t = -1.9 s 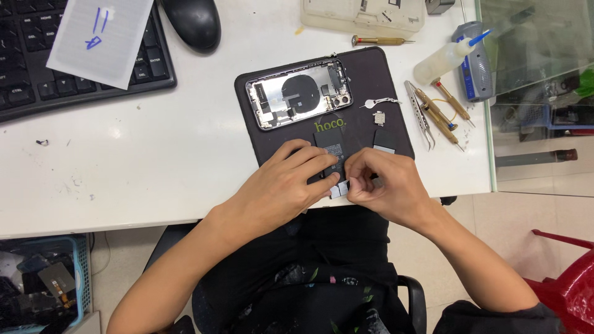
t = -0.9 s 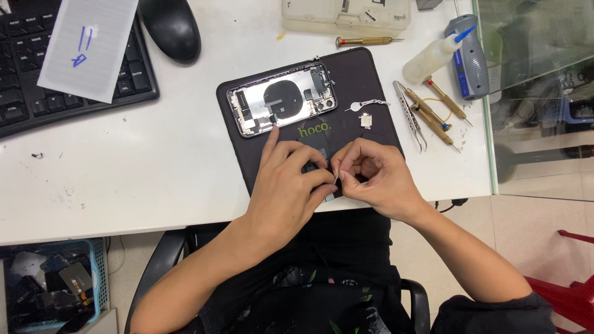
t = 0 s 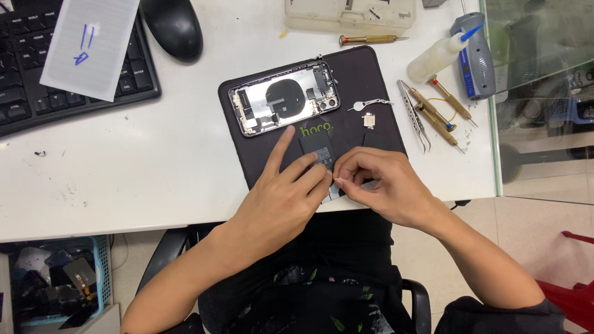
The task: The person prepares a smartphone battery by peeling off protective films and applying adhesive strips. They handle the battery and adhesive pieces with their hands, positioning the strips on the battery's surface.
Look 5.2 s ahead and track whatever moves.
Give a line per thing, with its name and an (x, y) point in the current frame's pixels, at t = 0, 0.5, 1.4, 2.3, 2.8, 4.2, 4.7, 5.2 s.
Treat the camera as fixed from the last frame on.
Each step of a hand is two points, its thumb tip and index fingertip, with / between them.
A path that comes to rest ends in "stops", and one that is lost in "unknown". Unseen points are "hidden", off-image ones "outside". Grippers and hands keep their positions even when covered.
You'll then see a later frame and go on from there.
white adhesive strip film: (334, 189) (338, 185) (341, 181) (357, 214) hidden hidden hidden hidden
left hand: (315, 191)/(324, 177) (310, 195)/(326, 178) (316, 196)/(326, 180) (328, 198)/(326, 180) (330, 199)/(326, 178) (327, 197)/(326, 179) (330, 196)/(329, 178) (314, 195)/(323, 179)
right hand: (339, 185)/(341, 182) (344, 172)/(349, 173) (347, 149)/(351, 150) (341, 242)/(339, 187) (339, 206)/(342, 197) (343, 217)/(347, 218) (387, 178)/(390, 175) (382, 175)/(378, 165)

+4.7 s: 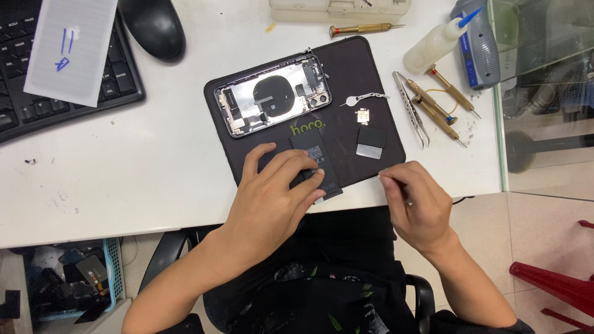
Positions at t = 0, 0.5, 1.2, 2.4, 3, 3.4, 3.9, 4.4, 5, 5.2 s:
left hand: (323, 196)/(321, 177) (306, 195)/(315, 178) (303, 196)/(310, 181) (301, 193)/(312, 182) (302, 194)/(312, 181) (306, 198)/(311, 188) (310, 194)/(310, 187) (306, 186)/(311, 177) (303, 187)/(309, 181) (299, 182)/(309, 172)
right hand: (384, 174)/(387, 171) (378, 171)/(374, 161) (323, 197)/(323, 190) (328, 189)/(332, 184) (331, 175)/(339, 173) (340, 168)/(348, 166) (336, 186)/(330, 171) (318, 198)/(319, 190) (323, 186)/(323, 182) (322, 183)/(323, 179)

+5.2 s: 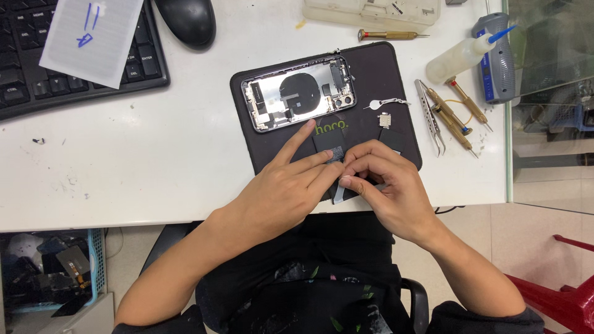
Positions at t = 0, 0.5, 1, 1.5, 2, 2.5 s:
white adhesive strip film: (340, 193) (340, 192) (342, 206) (340, 209) (340, 215) hidden
left hand: (322, 180)/(333, 171) (320, 182)/(334, 169) (335, 197)/(344, 175) (334, 201)/(338, 181) (333, 205)/(336, 184) (333, 205)/(336, 183)
right hand: (343, 182)/(342, 179) (345, 178)/(344, 174) (354, 218)/(353, 212) (346, 229)/(350, 223) (346, 230)/(351, 229) (340, 232)/(349, 207)

